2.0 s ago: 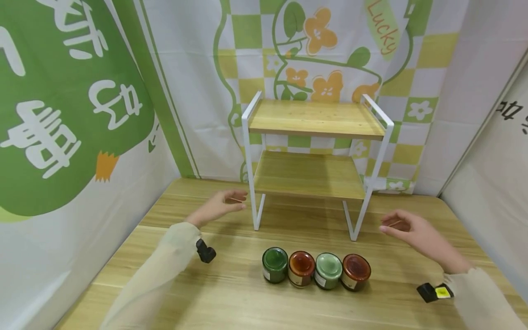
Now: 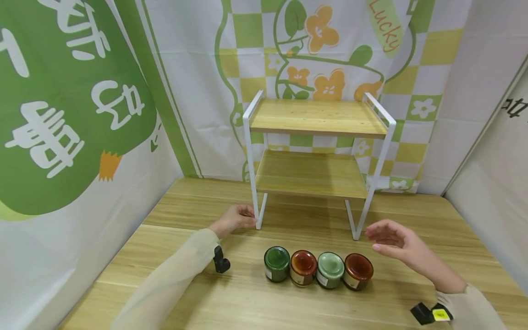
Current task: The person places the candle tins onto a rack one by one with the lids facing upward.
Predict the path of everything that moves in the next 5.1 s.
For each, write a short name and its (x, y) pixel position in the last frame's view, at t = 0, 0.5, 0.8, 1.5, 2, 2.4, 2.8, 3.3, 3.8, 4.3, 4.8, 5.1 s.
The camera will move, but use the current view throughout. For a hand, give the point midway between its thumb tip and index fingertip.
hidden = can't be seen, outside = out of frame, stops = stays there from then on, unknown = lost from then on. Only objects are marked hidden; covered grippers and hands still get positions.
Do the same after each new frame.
dark red-brown candle jar with black lid: (358, 272) (358, 272) (358, 272) (358, 272) (358, 272) (358, 272) (358, 271) (357, 271) (359, 269) (368, 243) (356, 228) (353, 228)
right hand: (361, 235) (359, 237) (358, 242) (352, 257) (350, 265) (349, 268) (347, 268) (347, 268) (347, 265) (355, 241) (344, 225) (340, 221)

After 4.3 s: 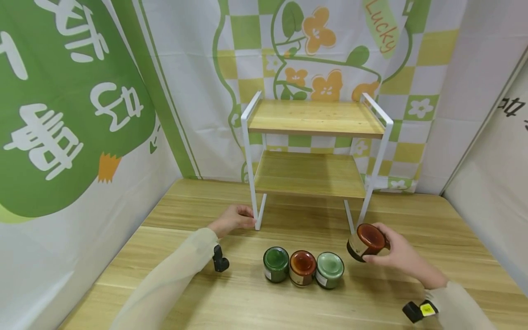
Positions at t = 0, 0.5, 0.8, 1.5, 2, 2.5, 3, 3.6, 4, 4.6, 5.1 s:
dark red-brown candle jar with black lid: (366, 243) (354, 228) (351, 228) (345, 230) (345, 228) (351, 211) (345, 187) (332, 148) (325, 118) (299, 93) (284, 99)
right hand: (353, 241) (343, 225) (339, 221) (335, 222) (336, 221) (342, 204) (336, 179) (323, 140) (316, 111) (290, 85) (274, 92)

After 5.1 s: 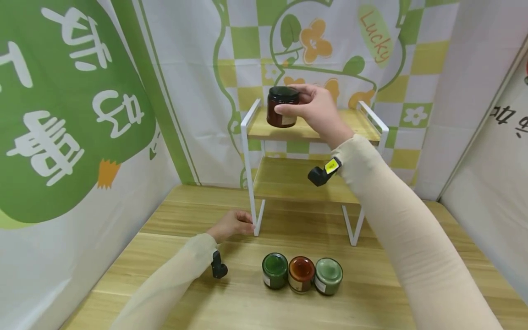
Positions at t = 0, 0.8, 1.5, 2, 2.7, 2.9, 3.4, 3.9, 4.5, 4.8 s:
dark red-brown candle jar with black lid: (282, 107) (271, 113) (268, 116) stops
right hand: (272, 100) (261, 107) (259, 108) (260, 108) (267, 100) (277, 97) (312, 135) (325, 197) (322, 240) (318, 251)

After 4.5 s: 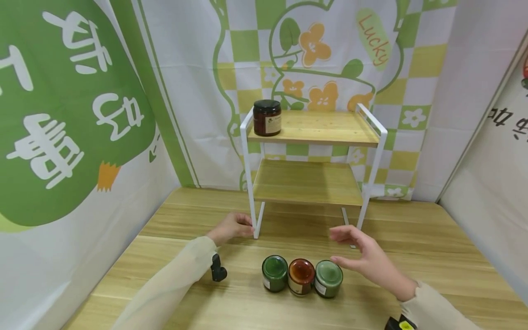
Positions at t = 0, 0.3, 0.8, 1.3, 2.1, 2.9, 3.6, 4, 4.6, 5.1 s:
light green candle jar with black lid: (328, 279) (328, 279) (328, 279) (328, 279) (328, 278) (332, 266) (338, 231) (338, 226) (338, 235) (337, 233)
right hand: (321, 242) (318, 253) (319, 265) (319, 271) (317, 277) (321, 264) (327, 230) (327, 225) stops

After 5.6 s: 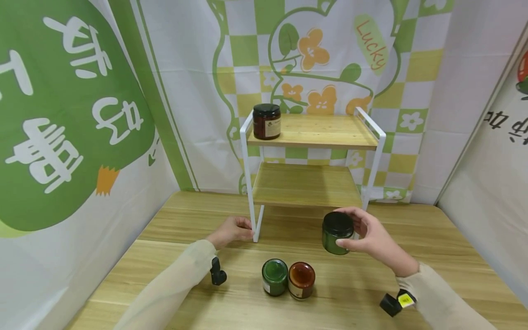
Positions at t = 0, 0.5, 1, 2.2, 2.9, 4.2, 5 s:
light green candle jar with black lid: (338, 233) (338, 224) (338, 214) (326, 157) (310, 120) (298, 116) (296, 120)
right hand: (328, 225) (328, 217) (328, 207) (317, 149) (300, 111) (288, 108) (287, 112)

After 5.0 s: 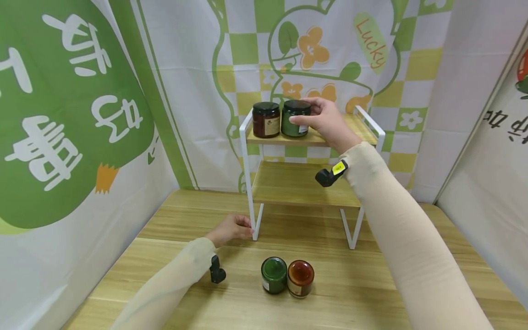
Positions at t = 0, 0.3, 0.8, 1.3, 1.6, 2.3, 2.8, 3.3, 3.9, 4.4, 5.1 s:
right hand: (287, 111) (285, 113) (286, 113) (286, 112) (295, 101) (329, 105) (339, 147) (324, 186) (306, 232) (302, 253) (298, 271)

